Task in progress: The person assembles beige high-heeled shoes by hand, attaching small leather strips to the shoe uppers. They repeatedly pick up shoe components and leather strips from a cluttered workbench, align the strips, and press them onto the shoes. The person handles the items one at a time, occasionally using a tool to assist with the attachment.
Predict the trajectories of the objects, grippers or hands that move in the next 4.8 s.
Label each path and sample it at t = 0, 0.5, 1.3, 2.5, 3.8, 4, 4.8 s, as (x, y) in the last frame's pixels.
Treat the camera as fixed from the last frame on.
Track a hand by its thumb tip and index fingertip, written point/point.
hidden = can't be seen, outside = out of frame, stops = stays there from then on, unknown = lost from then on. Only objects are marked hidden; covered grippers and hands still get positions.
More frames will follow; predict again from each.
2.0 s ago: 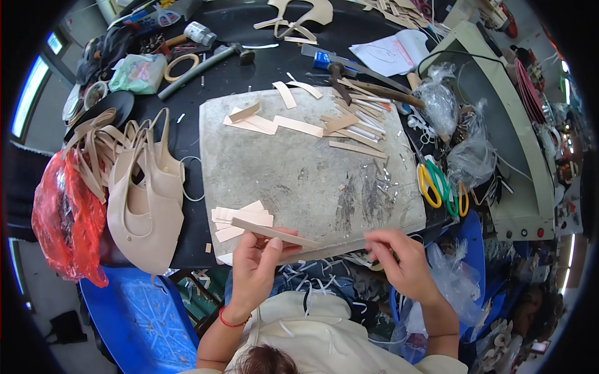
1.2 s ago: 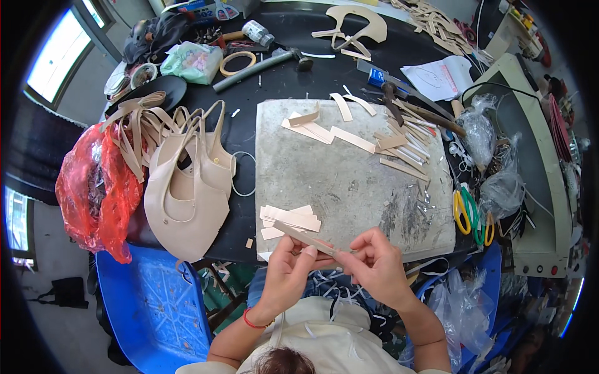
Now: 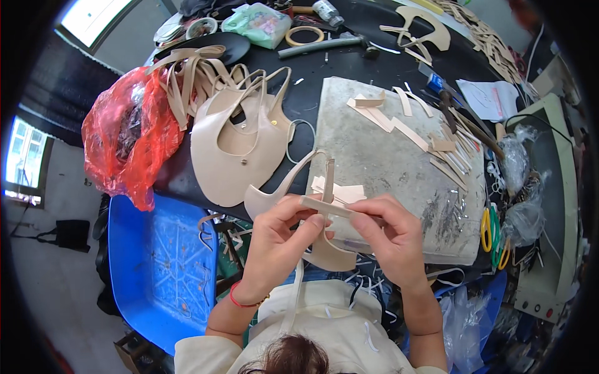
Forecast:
beige slingback shoe upper: (281, 201) (292, 201) (297, 207) (310, 207) (308, 216) (296, 212) (287, 217)
beige leather strip: (329, 209) (328, 219) (353, 237) (347, 240) (372, 246) (358, 234) (334, 243)
yellow-handled scissors: (486, 224) (486, 224) (486, 224) (487, 222) (364, 300) (455, 274) (487, 234)
left hand: (320, 218)/(324, 196) (333, 226)/(336, 207) (332, 235)/(333, 220) (328, 237)/(330, 227) (346, 241)/(348, 232) (334, 236)/(337, 226) (329, 248)/(327, 239)
right hand: (358, 219)/(351, 209) (352, 222)/(347, 213) (354, 241)/(368, 226) (487, 233)/(498, 219) (342, 300)/(368, 272) (448, 263)/(466, 253) (348, 248)/(349, 231)

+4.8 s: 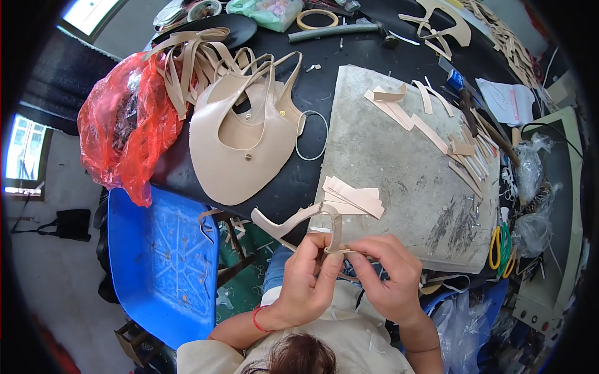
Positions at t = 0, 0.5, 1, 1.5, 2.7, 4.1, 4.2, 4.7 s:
beige slingback shoe upper: (290, 224) (274, 182) (273, 179) (252, 179) (230, 144) stops
beige leather strip: (341, 251) (367, 212) (358, 207) (356, 216) (282, 172) stops
beige leather strip: hidden hidden hidden hidden (462, 160) (371, 198) (380, 213) (382, 222)
left hand: (336, 257)/(334, 246) (352, 210)/(351, 197) (343, 197)/(344, 182) (336, 214)/(337, 192) (321, 195)/(331, 168) (365, 195)/(370, 189) (375, 211)/(380, 207) (377, 224)/(384, 218)
right hand: (356, 258)/(359, 240) (385, 219)/(388, 206) (377, 212)/(382, 208) (373, 228)/(383, 208) (472, 176)/(470, 164) (439, 279)/(443, 263) (468, 250)/(474, 237) (468, 235)/(470, 233)

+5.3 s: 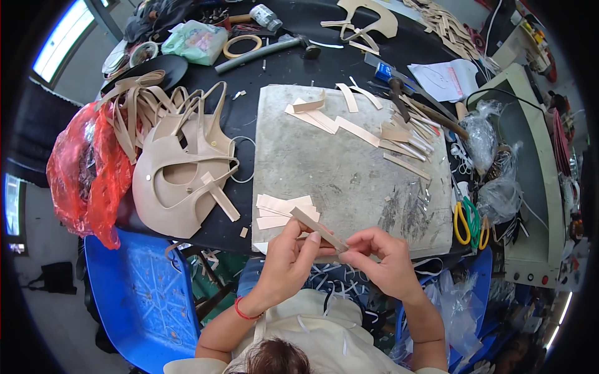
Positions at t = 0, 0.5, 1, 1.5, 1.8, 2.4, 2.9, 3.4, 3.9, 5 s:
beige slingback shoe upper: (176, 182) (176, 182) (176, 182) (165, 176) (164, 173) (175, 196) (154, 205) (185, 169) (197, 170) (206, 171)
beige leather strip: (221, 197) (221, 197) (221, 197) (221, 197) (221, 197) (230, 238) hidden hidden hidden (211, 239)
beige leather strip: (318, 229) (313, 227) (291, 223) (316, 224) (320, 215) (275, 213) (202, 211) (244, 227) (238, 237) (258, 242)
left hand: (316, 234)/(322, 226) (307, 227)/(316, 220) (310, 237)/(298, 214) (190, 169)/(190, 155) (185, 174)/(194, 151) (192, 216)/(190, 202) (191, 237)/(196, 222) (226, 237)/(222, 212) (232, 245)/(230, 225) (232, 248)/(238, 241)
right hand: (347, 256)/(349, 246) (343, 251)/(345, 240) (327, 252)/(329, 230) (324, 240)/(319, 229) (331, 235)/(325, 221) (280, 228)/(272, 221) (215, 233)/(213, 223) (265, 235)/(257, 225) (244, 235)/(242, 229) (257, 245)/(266, 229)

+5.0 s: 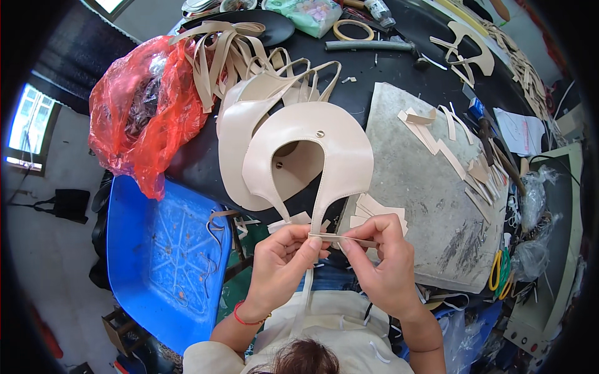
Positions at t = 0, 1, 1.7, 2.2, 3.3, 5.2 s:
beige slingback shoe upper: (309, 150) (383, 140) (384, 141) (457, 94) (478, 61) (478, 61)
beige leather strip: (288, 223) (323, 192) (313, 192) (356, 87) (449, 50) (449, 50)
beige leather strip: (339, 238) (381, 228) (370, 221) (435, 146) (475, 87) (475, 87)
beige leather strip: hidden hidden hidden hidden (481, 202) (394, 247)
left hand: (316, 240)/(320, 232) (376, 218)/(374, 204) (367, 218)/(364, 202) (469, 153)/(471, 134) (408, 252)/(417, 230) (391, 248)/(402, 248)
right hand: (345, 244)/(362, 231) (406, 234)/(408, 221) (409, 240)/(419, 224) (474, 222)/(480, 207) (485, 223)/(486, 212) (474, 255)/(479, 248)

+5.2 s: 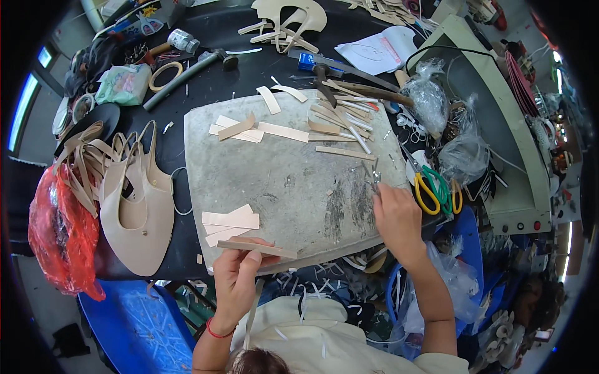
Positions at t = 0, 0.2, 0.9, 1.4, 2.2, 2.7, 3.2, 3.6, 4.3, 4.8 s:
beige slingback shoe upper: (136, 220) (136, 220) (136, 220) (136, 220) (186, 255) (200, 251) (202, 263) (207, 260) (206, 261) (178, 251)
beige leather strip: (257, 249) (259, 251) (264, 245) (251, 222) (233, 245) (238, 255) (271, 261) (265, 256) (265, 254) (258, 241)
left hand: (254, 251)/(267, 245) (253, 255)/(265, 246) (258, 251)/(267, 245) (229, 231)/(226, 217) (220, 269)/(201, 243) (223, 266)/(223, 248) (236, 271)/(239, 255) (237, 264)/(241, 253) (237, 264)/(241, 254) (220, 254)/(213, 244)
right hand: (380, 198)/(381, 188) (383, 193)/(384, 184) (293, 256)/(291, 237) (267, 240)/(254, 220) (241, 252)/(229, 242) (246, 261)/(238, 254) (255, 268)/(262, 254) (260, 261)/(264, 252) (259, 263)/(254, 245) (269, 239)/(268, 228)

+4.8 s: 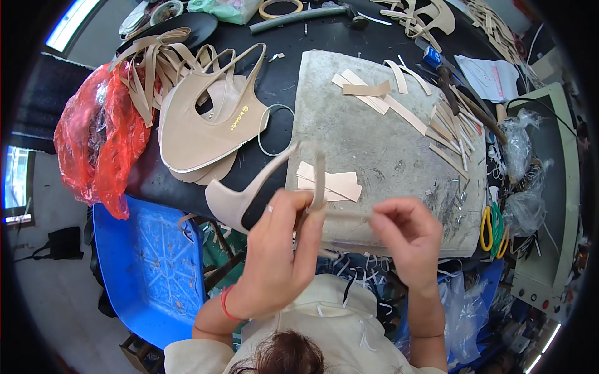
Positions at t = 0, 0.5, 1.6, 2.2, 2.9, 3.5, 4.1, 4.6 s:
beige slingback shoe upper: (253, 194) (252, 194) (169, 121) (198, 136) stops
beige leather strip: (346, 215) (339, 193) (249, 144) (255, 146) stops
beige leather strip: hidden hidden hidden hidden (348, 243) (344, 227) (341, 223) (331, 220)
left hand: (316, 218)/(313, 204) (322, 181)/(316, 164) (225, 133)/(231, 115) (362, 236)/(368, 221) (350, 247)/(352, 245) (342, 231)/(344, 230) (336, 224)/(344, 219) (329, 226)/(340, 215)
right hand: (371, 220)/(374, 208) (357, 196)/(365, 194) (460, 148)/(462, 147) (419, 197)/(418, 185) (370, 245)/(372, 242) (457, 215)/(460, 211) (378, 250)/(374, 244) (363, 237)/(364, 236)

